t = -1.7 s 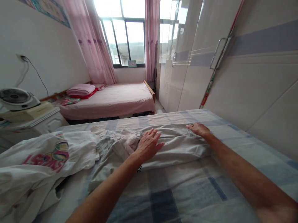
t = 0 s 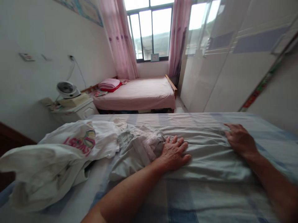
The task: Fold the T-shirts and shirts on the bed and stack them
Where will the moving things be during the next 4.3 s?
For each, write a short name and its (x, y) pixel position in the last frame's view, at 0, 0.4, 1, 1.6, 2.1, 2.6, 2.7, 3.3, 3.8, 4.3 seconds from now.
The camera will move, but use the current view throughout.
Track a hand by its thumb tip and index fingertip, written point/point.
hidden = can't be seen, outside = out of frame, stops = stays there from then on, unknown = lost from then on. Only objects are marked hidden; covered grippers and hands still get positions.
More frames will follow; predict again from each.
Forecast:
pale green T-shirt with black script: (182, 155) (187, 148) (181, 157) (183, 157) (183, 152) (187, 153) (188, 153) (186, 157) (185, 154) (184, 156)
left hand: (190, 157)/(188, 144) (189, 157)/(186, 147) (130, 165)/(136, 163) (148, 137)/(146, 136) (142, 139)/(140, 138) (143, 142)/(142, 141) (142, 142)/(140, 140) (142, 141)/(143, 137) (141, 138)/(142, 134) (140, 140)/(142, 136)
right hand: (224, 129)/(220, 123) (203, 135)/(201, 130) (146, 149)/(150, 155) (151, 115)/(154, 116) (171, 154)/(172, 159) (154, 146)/(148, 140) (157, 141)/(153, 141) (183, 148)/(177, 147) (167, 131)/(172, 138) (166, 133)/(170, 139)

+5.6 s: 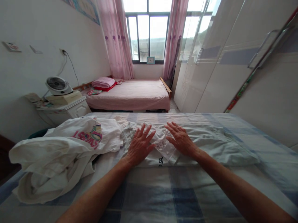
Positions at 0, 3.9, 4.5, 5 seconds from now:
pale green T-shirt with black script: (186, 146) (178, 145) (191, 145) (207, 142)
right hand: (168, 136)/(165, 127) (212, 130)/(212, 128) (199, 126)/(187, 125) (229, 129)/(212, 131)

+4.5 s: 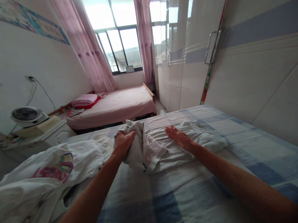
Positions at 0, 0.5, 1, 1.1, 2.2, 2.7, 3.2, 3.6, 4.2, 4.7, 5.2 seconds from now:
pale green T-shirt with black script: (168, 147) (184, 139) (186, 140) (187, 142) (184, 142) (180, 105) (178, 136) (177, 135) (180, 136) stops
left hand: (135, 131)/(134, 136) (188, 149)/(184, 139) (176, 147)/(177, 141) (162, 139)/(162, 133) (165, 137)/(165, 137) (157, 105)/(158, 103) (162, 153)/(162, 154) (172, 140)/(172, 133) (157, 124)/(156, 127) (163, 129)/(162, 122) (165, 145)/(162, 135)
right hand: (172, 126)/(163, 126) (197, 122)/(187, 127) (195, 132)/(191, 127) (196, 130)/(191, 125) (187, 145)/(187, 143) (199, 98)/(194, 97) (201, 134)/(198, 134) (186, 129)/(184, 123) (191, 122)/(190, 122) (181, 121)/(181, 115) (193, 122)/(192, 121)

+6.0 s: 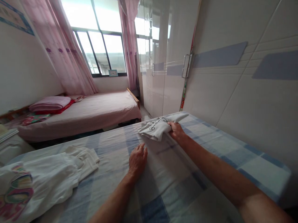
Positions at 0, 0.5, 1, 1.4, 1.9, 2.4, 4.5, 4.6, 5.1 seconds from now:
pale green T-shirt with black script: (159, 126) (186, 135) (185, 142) stops
white T-shirt with colorful print: (26, 186) (26, 186) (26, 186) (26, 186) (26, 186) (26, 186) (130, 186) (130, 189) (130, 178)
left hand: (146, 149)/(145, 144) (148, 153)/(148, 147) (148, 154)/(148, 148) (137, 155)/(134, 148) (120, 152)/(116, 145) (106, 183)/(107, 170) unknown
right hand: (167, 123)/(169, 120) (204, 136)/(202, 133) (216, 132)/(219, 125) (148, 150)/(148, 140) (143, 142)/(145, 135) (137, 159)/(137, 150) (145, 145)/(147, 148) (143, 150)/(147, 154) (152, 133)/(149, 130)

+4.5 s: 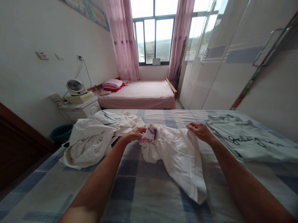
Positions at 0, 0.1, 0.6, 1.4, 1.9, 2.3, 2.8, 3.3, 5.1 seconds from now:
white T-shirt with colorful print: (170, 149) (170, 149) (174, 141) (171, 120) (169, 110) (169, 138) (168, 139) (168, 139) (172, 137)
white shirt with dark trim: (95, 136) (95, 136) (95, 136) (95, 136) (95, 136) (95, 136) (95, 136) (95, 136) (90, 134)
right hand: (186, 126)/(186, 130) (183, 130)/(185, 135) (197, 117)/(193, 115) (233, 106)/(230, 102) (227, 105)/(224, 102) (215, 140)/(209, 138) (201, 132)/(196, 127) (204, 132)/(202, 132) (215, 130)/(214, 131)

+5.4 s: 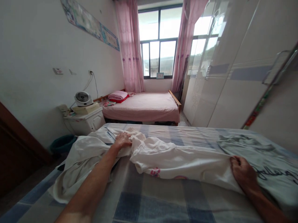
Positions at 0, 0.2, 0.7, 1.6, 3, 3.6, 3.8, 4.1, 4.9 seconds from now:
white T-shirt with colorful print: (179, 162) (180, 163) (178, 163) (180, 162) (188, 174) (177, 162) (177, 162) (176, 162) (173, 172)
white shirt with dark trim: (88, 158) (87, 156) (89, 150) (88, 158) stops
left hand: (132, 143)/(131, 138) (128, 139)/(130, 136) (119, 130)/(120, 131) (145, 145)/(145, 143) (119, 115)/(126, 118) (138, 179)/(142, 161) (131, 195)/(140, 177) (138, 162)/(140, 163) (144, 132)/(142, 130)
right hand: (231, 158)/(230, 159) (231, 158)/(231, 159) (231, 157)/(230, 158) (229, 158)/(227, 158) (272, 113)/(259, 109) (222, 169)/(221, 164) (237, 207)/(224, 186) (223, 174)/(217, 171) (207, 140)/(209, 138)

